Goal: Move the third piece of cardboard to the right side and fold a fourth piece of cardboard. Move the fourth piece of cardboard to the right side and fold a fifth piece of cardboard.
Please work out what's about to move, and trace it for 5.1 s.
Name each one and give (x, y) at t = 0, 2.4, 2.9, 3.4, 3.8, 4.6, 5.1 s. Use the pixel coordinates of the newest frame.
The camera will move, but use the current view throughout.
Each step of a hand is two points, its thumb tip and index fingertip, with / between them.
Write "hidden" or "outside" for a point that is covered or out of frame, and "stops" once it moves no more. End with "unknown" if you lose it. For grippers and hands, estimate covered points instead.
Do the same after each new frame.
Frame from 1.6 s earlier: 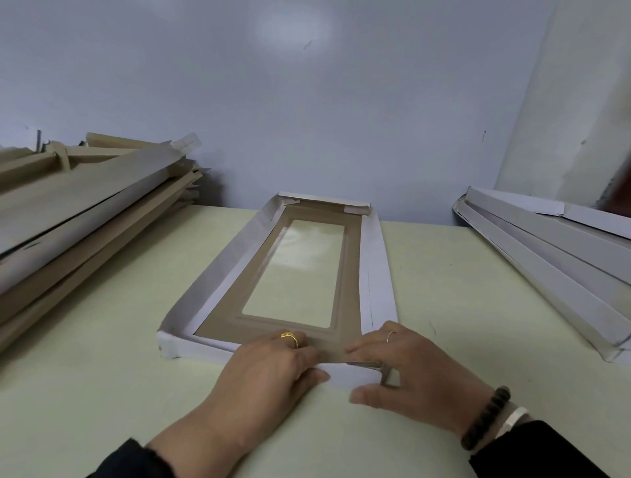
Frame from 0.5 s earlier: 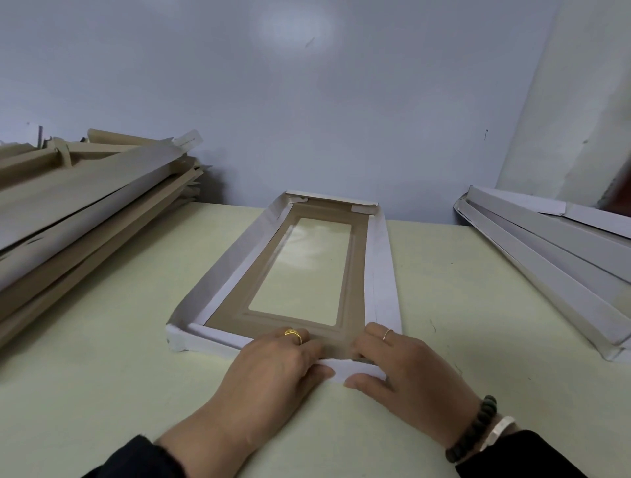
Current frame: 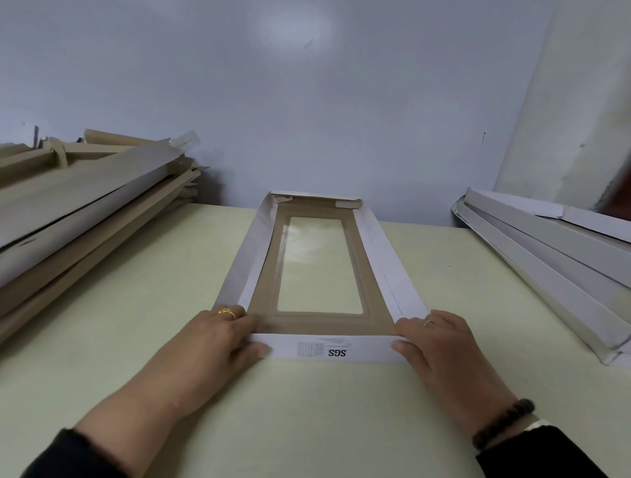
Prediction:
white folded cardboard box lid with window: (318, 268) (564, 199) stops
brown and white cardboard blank with window: (71, 184) (71, 184) (71, 184) hidden hidden (327, 279) (313, 274)

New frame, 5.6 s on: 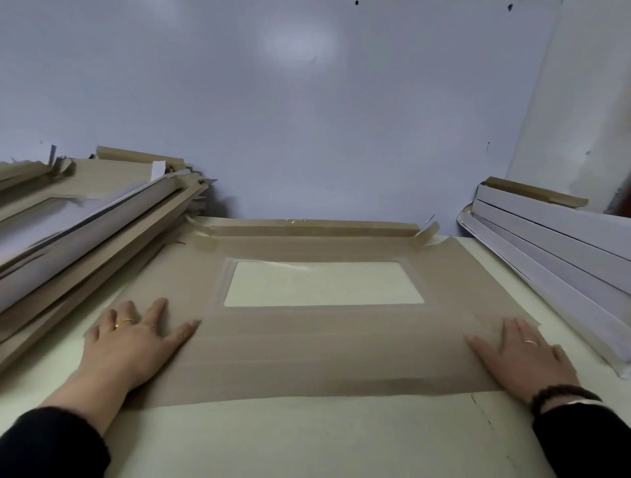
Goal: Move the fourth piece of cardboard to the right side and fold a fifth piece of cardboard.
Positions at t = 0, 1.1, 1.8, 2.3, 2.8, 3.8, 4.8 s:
brown and white cardboard blank with window: (321, 286) (320, 292) (318, 290) (317, 290) (317, 291) (319, 292) (330, 299)
left hand: (195, 318)/(165, 291) (273, 336)/(263, 340) (316, 336)/(314, 296) (234, 323)/(229, 292) (157, 341)/(174, 319) (203, 340)/(204, 357) (194, 317)/(186, 303)
right hand: (466, 331)/(502, 313) (410, 361)/(442, 351) (320, 345)/(311, 309) (427, 335)/(415, 306) (499, 352)/(483, 321) (429, 351)/(438, 363) (467, 333)/(480, 310)

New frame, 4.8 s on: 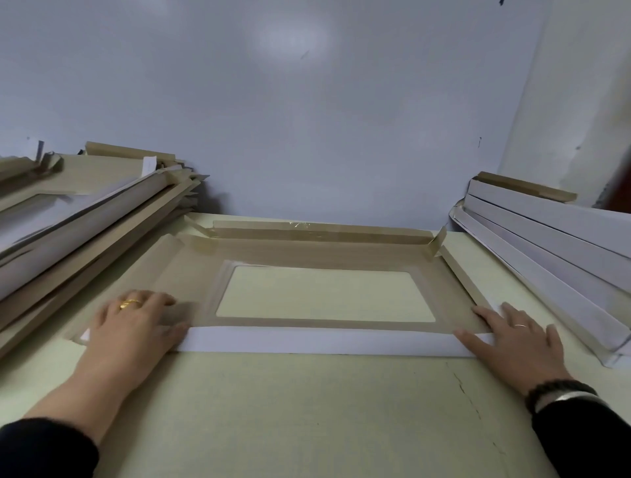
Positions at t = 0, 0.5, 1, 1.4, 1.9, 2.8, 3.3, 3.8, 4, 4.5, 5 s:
brown and white cardboard blank with window: (323, 294) (322, 293) (322, 295) (320, 296) (320, 293) (287, 336) (267, 362) (321, 277) (324, 275) (316, 278) (316, 278)
left hand: (186, 313)/(178, 299) (285, 328)/(288, 297) (282, 330)/(278, 297) (206, 317)/(182, 291) (233, 306)/(232, 295) unknown
right hand: (458, 325)/(470, 303) (383, 310)/(379, 306) (485, 317)/(478, 320) (497, 320)/(510, 305) (388, 352)/(383, 324) unknown

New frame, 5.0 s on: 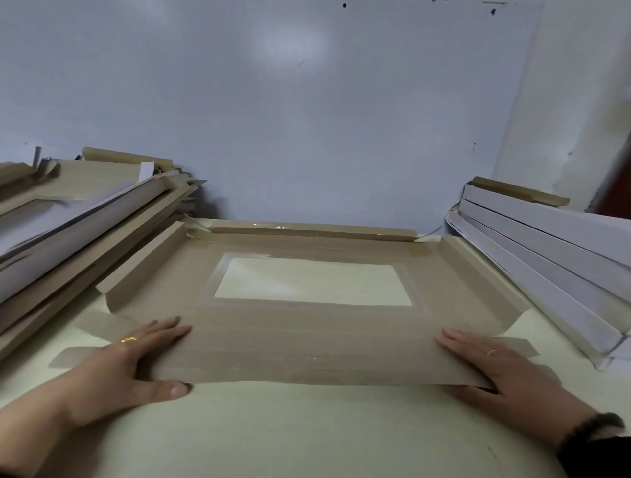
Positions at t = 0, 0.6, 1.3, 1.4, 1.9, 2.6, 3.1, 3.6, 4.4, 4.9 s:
brown and white cardboard blank with window: (313, 283) (312, 283) (304, 288) (304, 289) (306, 289) (308, 295) (307, 296) (308, 297) (308, 297) (310, 288)
left hand: (173, 404)/(192, 322) (144, 355)/(153, 341) (157, 354)/(175, 316) (170, 348)/(217, 328) (246, 364)/(254, 334) (177, 329)/(138, 347) (170, 320)/(152, 317) (296, 329)/(293, 293) (209, 317)/(189, 299) (288, 355)/(305, 338)
right hand: (439, 381)/(432, 320) (476, 342)/(483, 365) (475, 356)/(490, 307) (472, 364)/(444, 304) (373, 362)/(362, 327) (451, 336)/(474, 355) (437, 331)/(457, 321) (320, 343)/(309, 305) (448, 338)/(448, 339) (383, 346)/(387, 358)

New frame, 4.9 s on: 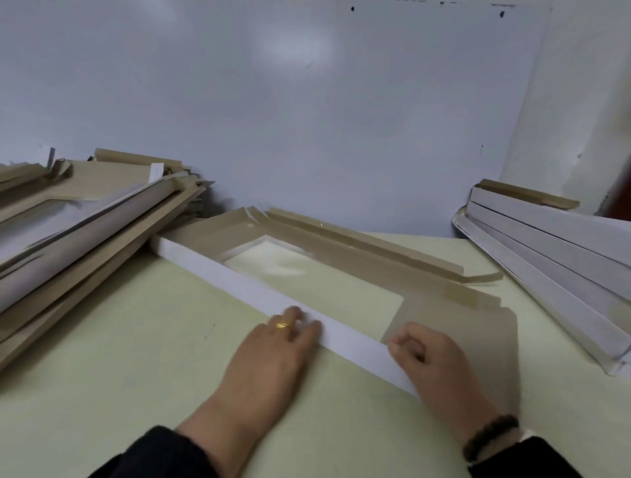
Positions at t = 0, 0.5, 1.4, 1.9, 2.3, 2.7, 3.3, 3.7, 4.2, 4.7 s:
brown and white cardboard blank with window: (317, 289) (304, 281) (313, 276) (310, 276) (310, 277) (309, 278) stops
left hand: (296, 354)/(313, 338) (269, 347)/(293, 337) (360, 417)/(367, 334) (269, 383)/(287, 393) (253, 350)/(268, 345) (289, 391)/(331, 379) (278, 366)/(290, 348) (277, 330)/(279, 314) (303, 348)/(294, 308) (298, 354)/(287, 360)
right hand: (389, 348)/(394, 359) outside/(365, 376) (323, 424)/(317, 410) (381, 397)/(369, 379) (388, 345)/(379, 350) (341, 399)/(327, 358) (370, 365)/(362, 357) (368, 329)/(357, 328) (331, 346)/(320, 313) (333, 374)/(351, 368)

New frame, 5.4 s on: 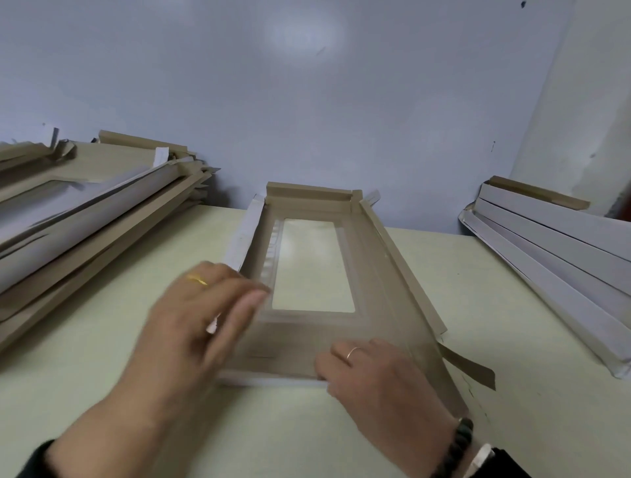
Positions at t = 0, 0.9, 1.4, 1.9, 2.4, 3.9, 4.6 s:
left hand: (264, 293)/(273, 299) (185, 342)/(201, 346) (225, 336)/(245, 361) (223, 335)/(238, 357) (217, 336)/(223, 367) (224, 318)/(212, 342) (263, 328)/(269, 318)
right hand: (345, 408)/(332, 395) (294, 439)/(306, 394) (464, 319)/(450, 316) (453, 380)/(422, 350) (442, 346)/(424, 337) (399, 347)/(410, 324) (376, 356)/(402, 366)

